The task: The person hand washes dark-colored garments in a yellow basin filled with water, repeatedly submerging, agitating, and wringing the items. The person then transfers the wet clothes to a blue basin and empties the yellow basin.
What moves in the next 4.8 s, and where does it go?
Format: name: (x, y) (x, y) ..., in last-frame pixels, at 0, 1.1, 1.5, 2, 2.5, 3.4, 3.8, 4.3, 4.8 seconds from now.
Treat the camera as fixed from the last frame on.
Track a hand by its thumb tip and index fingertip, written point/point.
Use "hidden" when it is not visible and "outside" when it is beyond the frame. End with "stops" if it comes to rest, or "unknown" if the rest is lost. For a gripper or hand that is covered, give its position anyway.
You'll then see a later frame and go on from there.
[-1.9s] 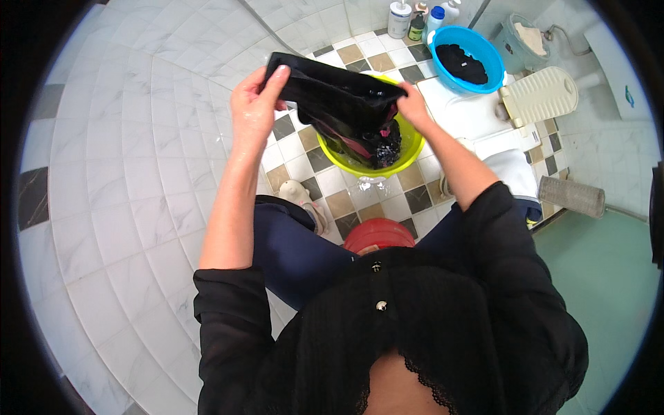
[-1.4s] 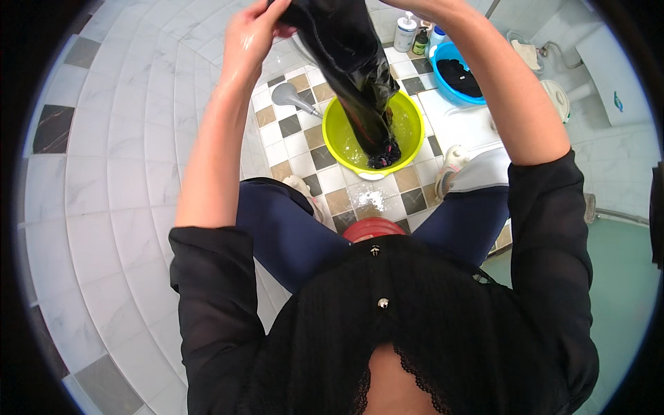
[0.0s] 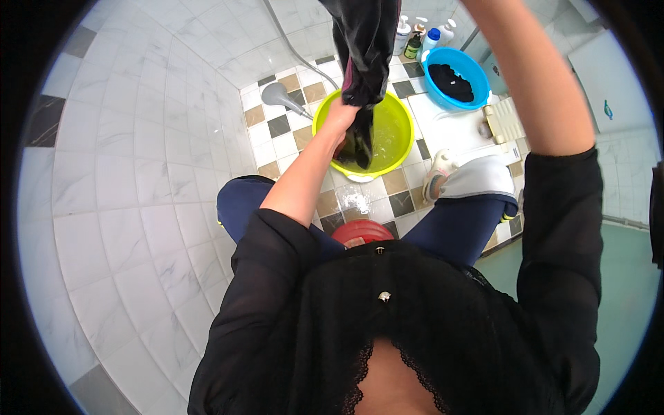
black garment with pink stripes: (363, 57) (352, 158) (357, 157) (361, 133) (364, 92) (351, 136) (355, 141) (353, 143) (356, 129)
left hand: (365, 102)/(362, 97) (357, 148)/(349, 132) (355, 143)/(349, 142) (352, 117)/(356, 119) (350, 43)/(369, 50) (331, 119)/(336, 122) (346, 137)/(344, 144) (343, 136)/(341, 144) (344, 121)/(366, 124)
right hand: outside (368, 147)/(365, 129) (373, 135)/(368, 128) (376, 106)/(382, 106) (404, 105)/(372, 113) (388, 146)/(391, 130) (383, 144)/(381, 122) (386, 137)/(387, 133) (376, 135)/(382, 123)

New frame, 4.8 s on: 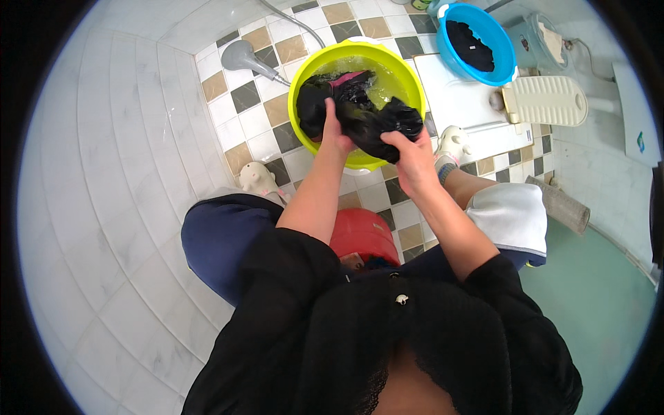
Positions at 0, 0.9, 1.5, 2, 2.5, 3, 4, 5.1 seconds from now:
black garment with pink stripes: (353, 112) (346, 107) (343, 108) (338, 104) (340, 103) (345, 106) (340, 106) (338, 100)
left hand: (334, 95)/(365, 98) (339, 116)/(342, 117) (336, 121)/(360, 124) (350, 113)/(358, 114) (334, 119)/(354, 127) (341, 116)/(348, 121) (334, 116)/(356, 126) (344, 115)/(354, 120)
right hand: (386, 134)/(394, 112) (384, 113)/(391, 104) (376, 115)/(375, 108) (359, 111)/(366, 110) (354, 131)/(353, 128) (375, 111)/(382, 113) (366, 125)/(367, 124) (349, 125)/(355, 126)

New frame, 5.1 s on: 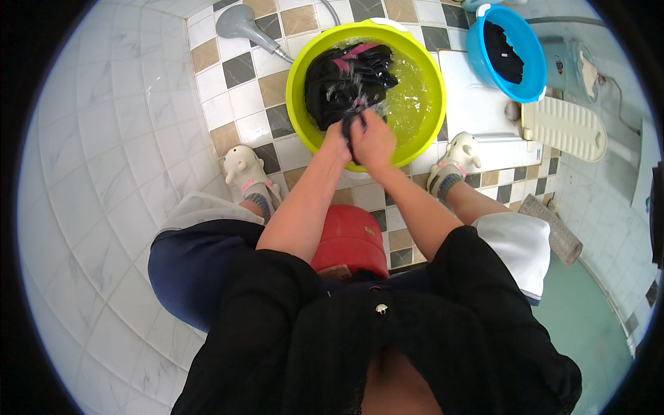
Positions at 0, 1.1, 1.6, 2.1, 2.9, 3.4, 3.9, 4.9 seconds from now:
left hand: (352, 106)/(362, 113) (349, 104)/(351, 117) (349, 107)/(373, 122) (362, 111)/(364, 114) (362, 106)/(363, 111) (356, 113)/(354, 123) (347, 115)/(360, 116) (362, 108)/(361, 112)
right hand: (357, 120)/(364, 122) (385, 112)/(388, 113) (372, 121)/(378, 115) (371, 108)/(374, 113) (380, 102)/(381, 109) (383, 117)/(389, 115) (336, 133)/(342, 132) (386, 103)/(387, 111)

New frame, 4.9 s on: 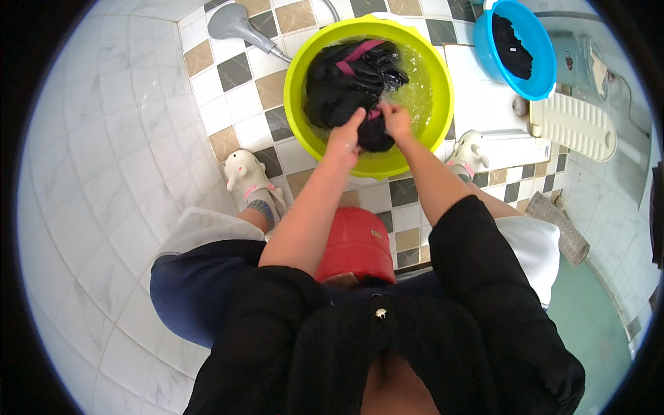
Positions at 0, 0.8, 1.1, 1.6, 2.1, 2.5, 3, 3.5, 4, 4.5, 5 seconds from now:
black garment with pink stripes: (353, 90) (350, 91) (348, 90) (351, 101) (360, 121) (359, 141) (547, 263) (496, 145) (362, 104) (358, 101) (356, 116)
left hand: (361, 109)/(361, 112) (354, 103)/(361, 108) (341, 107)/(363, 118) (396, 141)/(373, 124) (434, 174)/(429, 155) (445, 204)/(452, 178) (318, 102)/(383, 126) (316, 67)/(336, 56) (324, 102)/(314, 96) (329, 95)/(320, 98) (351, 80)/(381, 93)
right hand: (387, 101)/(389, 109) (397, 96)/(395, 107) (343, 135)/(350, 139) (419, 95)/(410, 108) (446, 114)/(441, 133) (404, 115)/(396, 116) unknown

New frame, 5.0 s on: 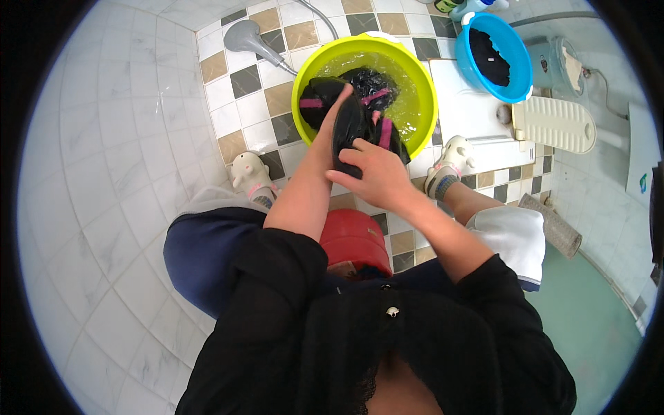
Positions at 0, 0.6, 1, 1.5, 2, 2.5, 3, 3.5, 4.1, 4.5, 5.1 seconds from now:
black garment with pink stripes: (355, 114) (362, 111) (349, 99) (351, 104) (353, 107) (350, 101) (350, 100) (358, 107) stops
left hand: (350, 87)/(376, 98) (345, 104)/(354, 114) (337, 108)/(348, 111) (332, 98)/(354, 109) (345, 107)/(351, 111) (341, 117)/(349, 119) (334, 103)/(349, 113) (337, 99)/(349, 105) (351, 112)/(356, 116) (338, 106)/(354, 117) (418, 142)/(399, 139)
right hand: (337, 174)/(349, 166) (397, 103)/(404, 108) (346, 118)/(351, 121) (354, 116)/(357, 116) (370, 107)/(374, 112) (344, 123)/(347, 128) (345, 124)/(349, 125) (396, 103)/(396, 114) (370, 111)/(373, 116) (330, 142)/(336, 144) (391, 90)/(377, 109)

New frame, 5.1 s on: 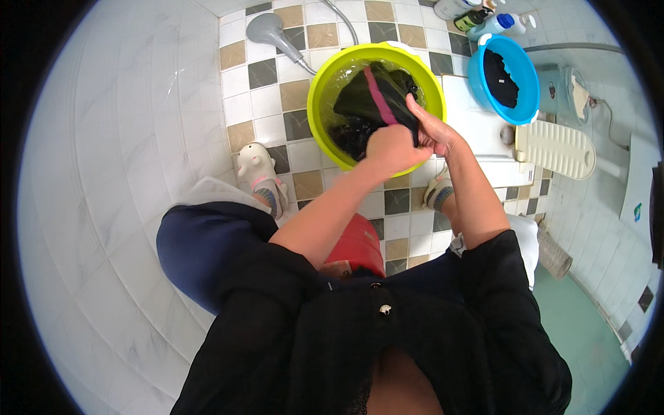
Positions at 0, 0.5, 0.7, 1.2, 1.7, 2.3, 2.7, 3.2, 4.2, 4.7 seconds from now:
black garment with pink stripes: (376, 107) (412, 129) (408, 139) (359, 131) (365, 118) (372, 115) (375, 115) (370, 124) (372, 112) (380, 120)
left hand: (427, 151)/(408, 146) (364, 113)/(395, 137) (328, 75)/(393, 94) (371, 108)/(381, 111) (363, 102)/(362, 109) (364, 94)/(375, 103) (367, 88)/(381, 89) (348, 92)/(362, 109) (349, 86)/(372, 101) (385, 104)/(385, 107)
right hand: (406, 99)/(390, 115) (446, 115)/(444, 101) (430, 162)/(426, 119) (347, 131)/(362, 132) (381, 116)/(398, 97) (388, 108)/(393, 99) (347, 125)/(352, 119) (393, 110)/(408, 107) (344, 137)/(349, 135) (426, 97)/(410, 100)

